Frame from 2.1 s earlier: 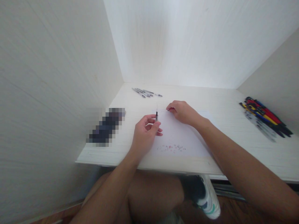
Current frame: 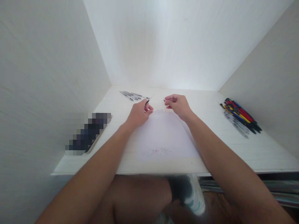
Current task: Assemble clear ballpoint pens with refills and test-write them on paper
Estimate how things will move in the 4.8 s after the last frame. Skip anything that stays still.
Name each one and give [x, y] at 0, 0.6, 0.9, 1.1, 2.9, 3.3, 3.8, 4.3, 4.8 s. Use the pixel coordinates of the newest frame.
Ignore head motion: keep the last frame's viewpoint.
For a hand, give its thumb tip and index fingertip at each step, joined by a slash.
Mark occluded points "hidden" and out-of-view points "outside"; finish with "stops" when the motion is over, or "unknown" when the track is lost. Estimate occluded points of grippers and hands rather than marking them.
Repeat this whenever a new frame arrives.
pen body with grey grip and refill: [146, 104] [145, 103] [147, 104] [147, 105] [138, 98] [142, 100] [141, 100] [143, 100] [144, 105]
clear upper pen barrel: [159, 110] [157, 109] [157, 108] [157, 108] [150, 106] [153, 106] [155, 105] [159, 106] [162, 107]
small black pen clicker: [164, 101] [163, 103] [163, 102] [162, 101] [157, 105] [159, 104] [158, 109] [158, 113] [163, 111]
left hand: [150, 111]/[149, 110] [149, 110]/[147, 109] [149, 112]/[147, 111] [151, 113]/[148, 111] [155, 107]/[143, 102] [158, 107]/[145, 105] [158, 104]/[146, 105] [149, 96]/[148, 106] [148, 103]/[147, 109]
right hand: [166, 102]/[164, 100] [163, 103]/[164, 101] [161, 102]/[164, 100] [160, 101]/[163, 99] [157, 104]/[159, 102] [158, 101]/[161, 99] [157, 98]/[157, 100] [158, 96]/[158, 102] [158, 99]/[159, 105]

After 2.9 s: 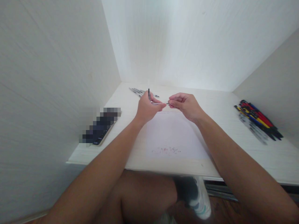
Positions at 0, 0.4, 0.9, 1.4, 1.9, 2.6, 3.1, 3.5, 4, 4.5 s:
pen body with grey grip and refill: [149, 95] [153, 97] [152, 97] [153, 97] [154, 102] [156, 106] [159, 107] [156, 103] [155, 102] [159, 101]
clear upper pen barrel: [161, 104] [164, 104] [166, 102] [170, 105] [173, 106] [172, 103] [169, 108] [171, 105] [171, 105] [171, 102]
small black pen clicker: [168, 103] [170, 102] [169, 107] [168, 111] [174, 110] hidden hidden hidden [178, 108] [177, 105]
left hand: [165, 105]/[154, 99] [169, 105]/[155, 102] [169, 102]/[157, 102] [161, 93]/[158, 103] [159, 101]/[157, 107] [159, 105]/[160, 108] [158, 107]/[158, 107] [160, 103]/[158, 104] [160, 100]/[160, 104] [161, 96]/[157, 102]
right hand: [168, 102]/[170, 100] [169, 99]/[172, 97] [169, 96]/[169, 97] [170, 94]/[170, 100] [169, 97]/[170, 103] [171, 103]/[169, 106] [166, 108]/[163, 110] [168, 105]/[165, 108] [166, 105]/[164, 106] [166, 105]/[165, 104]

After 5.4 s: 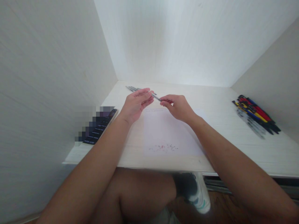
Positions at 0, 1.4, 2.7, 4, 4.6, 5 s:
pen body with grey grip and refill: [156, 98] [155, 101] [156, 103] [166, 94] stops
clear upper pen barrel: [166, 103] [162, 110] [161, 115] [165, 106] stops
left hand: [154, 94]/[151, 92] [153, 87]/[151, 92] [156, 88]/[155, 93] [167, 115]/[167, 90] stops
right hand: [162, 102]/[158, 103] [156, 104]/[157, 109] [155, 106]/[158, 112] [163, 93]/[164, 99] stops

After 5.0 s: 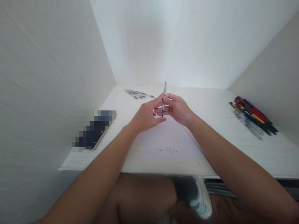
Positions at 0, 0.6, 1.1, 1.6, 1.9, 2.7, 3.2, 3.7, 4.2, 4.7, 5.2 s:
pen body with grey grip and refill: [164, 96] [165, 94] [166, 93] [165, 94] [165, 95] [165, 95] [174, 100] [177, 99] [176, 102] [177, 106] [175, 106]
clear upper pen barrel: [163, 109] [163, 106] [163, 106] [164, 107] [164, 108] [164, 106] [179, 102] [188, 94] [185, 98] [187, 100] [184, 101]
small black pen clicker: [163, 116] [162, 114] [161, 113] [163, 114] [163, 114] [164, 113] [183, 103] [195, 92] [191, 96] [192, 98] [189, 98]
left hand: [164, 119]/[166, 93] [165, 118]/[165, 96] [164, 117]/[163, 102] [166, 118]/[164, 104] [166, 118]/[163, 105] [166, 116]/[163, 105] [165, 122]/[162, 110] [166, 129]/[160, 116] [166, 128]/[156, 118] [167, 128]/[156, 118] [166, 128]/[156, 113]
right hand: [160, 96]/[162, 101] [161, 95]/[163, 100] [162, 95]/[164, 101] [161, 96]/[165, 101] [160, 96]/[164, 103] [167, 100]/[164, 87] [165, 96]/[165, 102] [167, 99]/[165, 103] [166, 104]/[168, 105] [168, 109]/[170, 111] [168, 109]/[170, 112]

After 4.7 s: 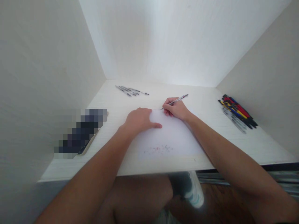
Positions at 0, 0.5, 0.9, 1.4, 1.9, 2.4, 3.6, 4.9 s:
pen body with grey grip and refill: [172, 103] [170, 104] [170, 104] [171, 104] [170, 104] [171, 104] [171, 103] [188, 102]
clear upper pen barrel: [182, 98] [179, 98] [179, 98] [179, 98] [180, 98] [179, 98] [180, 98] [198, 96]
left hand: [163, 126]/[151, 116] [162, 126]/[151, 111] [161, 126]/[151, 111] [162, 126]/[150, 111] [161, 126]/[150, 111] stops
right hand: [163, 106]/[165, 109] [163, 107]/[165, 110] [163, 107]/[165, 110] [164, 107]/[165, 110] [164, 107]/[165, 110] [164, 107]/[166, 110] [165, 106]/[166, 110] [200, 87]/[203, 85]

